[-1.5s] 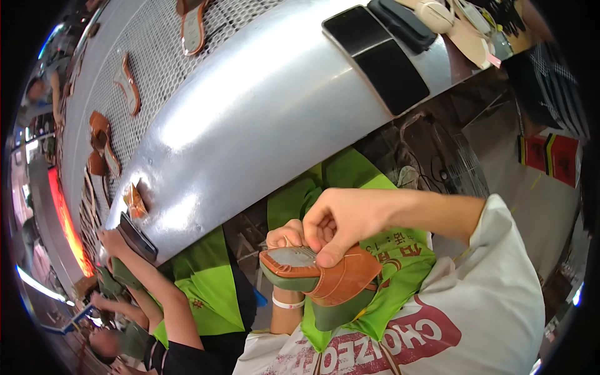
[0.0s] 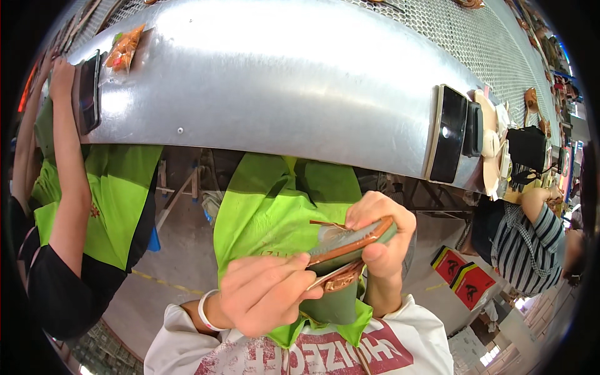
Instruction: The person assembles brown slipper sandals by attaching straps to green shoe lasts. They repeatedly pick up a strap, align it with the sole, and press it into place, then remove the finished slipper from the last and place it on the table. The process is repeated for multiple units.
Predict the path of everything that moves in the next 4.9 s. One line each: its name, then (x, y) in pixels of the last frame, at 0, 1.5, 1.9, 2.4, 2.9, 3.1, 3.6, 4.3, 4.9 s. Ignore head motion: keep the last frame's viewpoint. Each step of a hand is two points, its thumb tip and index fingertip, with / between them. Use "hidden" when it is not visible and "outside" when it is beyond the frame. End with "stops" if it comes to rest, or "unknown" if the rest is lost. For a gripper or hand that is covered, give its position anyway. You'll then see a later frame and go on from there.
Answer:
green shoe last: (336, 295) (328, 286) (334, 291) (317, 238) (279, 276) (277, 278) (281, 256) (316, 250) (321, 248)
brown slipper sandal: (339, 260) (343, 242) (354, 255) (319, 215) (266, 231) (261, 236) (285, 239) (318, 240) (323, 239)
left hand: (319, 274)/(307, 264) (310, 255)/(307, 257) (332, 256)/(324, 262) (317, 292)/(317, 226) (260, 279)/(285, 229) (254, 286)/(278, 228) (250, 262)/(274, 209) (293, 220)/(306, 191) (302, 231)/(307, 193)
right hand: (355, 255)/(358, 225) (386, 240)/(367, 212) (402, 255)/(389, 229) (307, 244)/(321, 192) (319, 241)/(314, 243) (303, 247)/(305, 249) (301, 278)/(300, 226) (352, 235)/(333, 200) (349, 239)/(335, 204)

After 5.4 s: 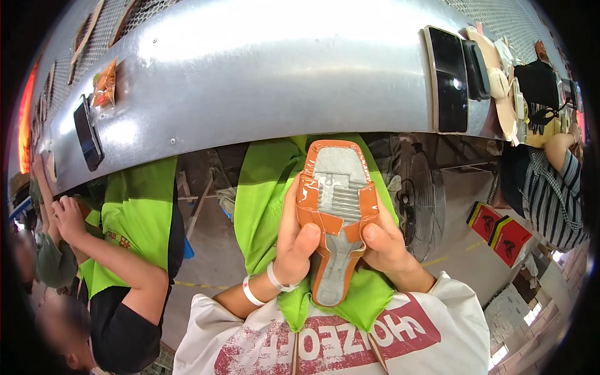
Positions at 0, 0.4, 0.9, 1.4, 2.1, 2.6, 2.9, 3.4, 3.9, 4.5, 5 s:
green shoe last: (336, 225) (333, 227) (333, 226) (335, 224) (333, 223) (335, 225) (337, 237) (345, 217) (225, 139) (183, 20) (135, 52)
brown slipper sandal: (337, 217) (333, 218) (333, 217) (335, 214) (334, 213) (337, 215) (340, 215) (379, 182) hidden hidden hidden
left hand: (315, 222)/(310, 174) (317, 230)/(307, 176) (326, 234)/(302, 174) (335, 248)/(302, 172) (335, 255)/(299, 173) (341, 256)/(301, 173) (323, 275)/(343, 217) (351, 250)/(329, 199) (245, 179)/(203, 143) (208, 76)/(179, 52) (161, 12)/(148, 5)
right hand: (360, 225)/(344, 179) (363, 232)/(344, 177) (354, 239)/(349, 176) (352, 241)/(349, 171) (364, 231)/(351, 174) (364, 201)/(355, 178) (368, 201)/(352, 175) (406, 198)/(379, 124) unknown

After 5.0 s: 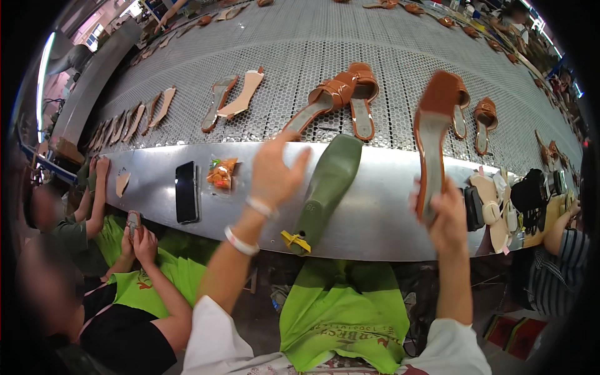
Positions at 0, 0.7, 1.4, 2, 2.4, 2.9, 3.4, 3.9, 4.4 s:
green shoe last: (326, 190) (326, 190) (367, 247) (334, 304) stops
brown-edged grey sole: (432, 145) (396, 278) (383, 242) (341, 261) stops
brown buckled strap with beige lining: (242, 96) (252, 78) (292, 214) (276, 254) (275, 236) (320, 312) (329, 306) (335, 304) (334, 302)
left hand: (307, 150)/(295, 135) (246, 102)/(249, 87) (330, 282)/(319, 254) (317, 295)/(304, 274) (298, 289)/(291, 274) (296, 319)/(301, 300) (298, 300)/(291, 297) (303, 283)/(305, 283) (305, 278)/(311, 283)
right hand: (429, 197)/(426, 172) (389, 303)/(382, 264) (385, 251)/(368, 232) (339, 312)/(317, 299) (341, 306)/(367, 271) (353, 323)/(362, 310) (372, 299)/(373, 292) (367, 286)/(363, 283) (359, 280)/(351, 281)

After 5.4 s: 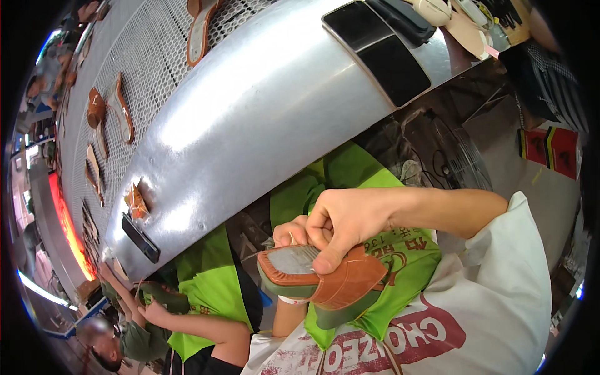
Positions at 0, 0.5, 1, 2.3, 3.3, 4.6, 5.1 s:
green shoe last: (336, 304) (355, 260) (370, 269) (375, 265) (298, 270) (323, 255) (328, 244)
brown-edged grey sole: (300, 264) (326, 197) (353, 208) (366, 197) (270, 252) (317, 244) (319, 238)
brown buckled strap with beige lining: (347, 277) (340, 243) (343, 254) (354, 229) (315, 262) (315, 255) (305, 248)
left hand: (283, 239)/(299, 244) (311, 225)/(314, 229) (324, 243)/(320, 247) (340, 248)/(347, 251) (338, 296)/(331, 226) (284, 269)/(302, 217) (275, 238)/(305, 204)
right hand: (315, 271)/(329, 255) (361, 217)/(355, 192) (343, 212)/(356, 190) (381, 199)/(354, 191) (287, 270)/(256, 237) (345, 270)/(338, 227) (363, 233)/(337, 199)

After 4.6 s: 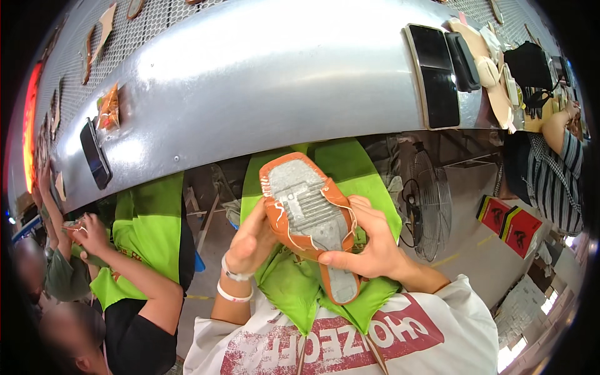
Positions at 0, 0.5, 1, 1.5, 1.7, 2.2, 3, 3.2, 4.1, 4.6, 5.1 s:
green shoe last: (305, 236) (318, 227) (318, 223) (318, 226) (315, 229) (331, 226) (336, 224) (335, 225) (337, 224) stops
brown-edged grey sole: (311, 223) (317, 217) (322, 206) (322, 210) (319, 212) (335, 214) (339, 213) (338, 214) (342, 214) stops
brown buckled strap with beige lining: (295, 234) (292, 224) (306, 227) (308, 228) (306, 231) (321, 230) (324, 219) stops
left hand: (260, 240)/(288, 189) (261, 201)/(304, 177) (283, 189)/(305, 178) (278, 193)/(295, 175) (279, 197)/(296, 182) (298, 195)/(313, 172) (313, 203)/(313, 169) (322, 211)/(309, 170) (336, 234)/(309, 169) (341, 240)/(309, 170) (345, 251)/(312, 168)
right hand: (323, 259)/(327, 213) (369, 226)/(339, 184) (314, 272)/(331, 264) (326, 254)/(339, 259) (333, 256)/(348, 255) (333, 254)/(349, 184) (332, 248)/(361, 182) (333, 249)/(362, 182) (339, 250)/(361, 182) (340, 252)/(362, 182) (392, 200)/(357, 174)

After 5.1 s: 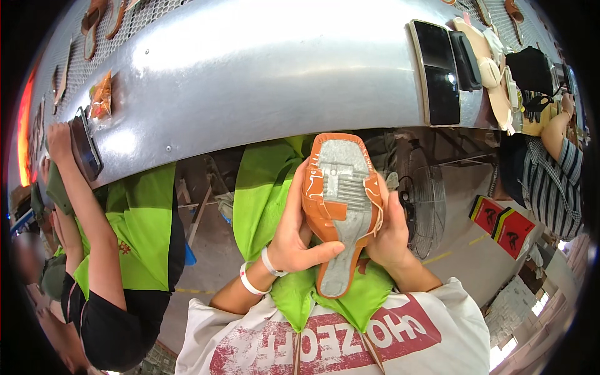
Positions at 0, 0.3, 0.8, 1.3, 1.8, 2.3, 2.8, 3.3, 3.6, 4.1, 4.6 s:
green shoe last: (337, 220) (331, 226) (332, 225) (332, 223) (332, 224) (331, 221) (332, 220) (336, 226) (330, 233) (338, 219) (220, 59)
brown-edged grey sole: (342, 210) (340, 211) (340, 211) (336, 211) (333, 211) (334, 209) (334, 210) (343, 213) (339, 214) (447, 107) outside
brown buckled strap with beige lining: (322, 212) (319, 222) (320, 222) (314, 222) (312, 220) (312, 217) (312, 218) (320, 224) (316, 225) (460, 69) outside
left hand: (341, 247)/(308, 161) (346, 250)/(296, 171) (346, 249)/(297, 172) (341, 250)/(298, 171) (340, 249)/(298, 168) (338, 246)/(299, 166) (334, 252)/(298, 164) (340, 265)/(306, 168) (322, 268)/(342, 207) (331, 256)/(312, 210) (222, 123)/(186, 91)
right hand: (389, 195)/(354, 168) (372, 185)/(338, 170) (366, 200)/(345, 171) (361, 219)/(348, 175) (362, 235)/(348, 177) (357, 243)/(349, 175) (352, 248)/(350, 174) (371, 194)/(363, 183) (384, 207)/(356, 171) (518, 90)/(456, 44) outside

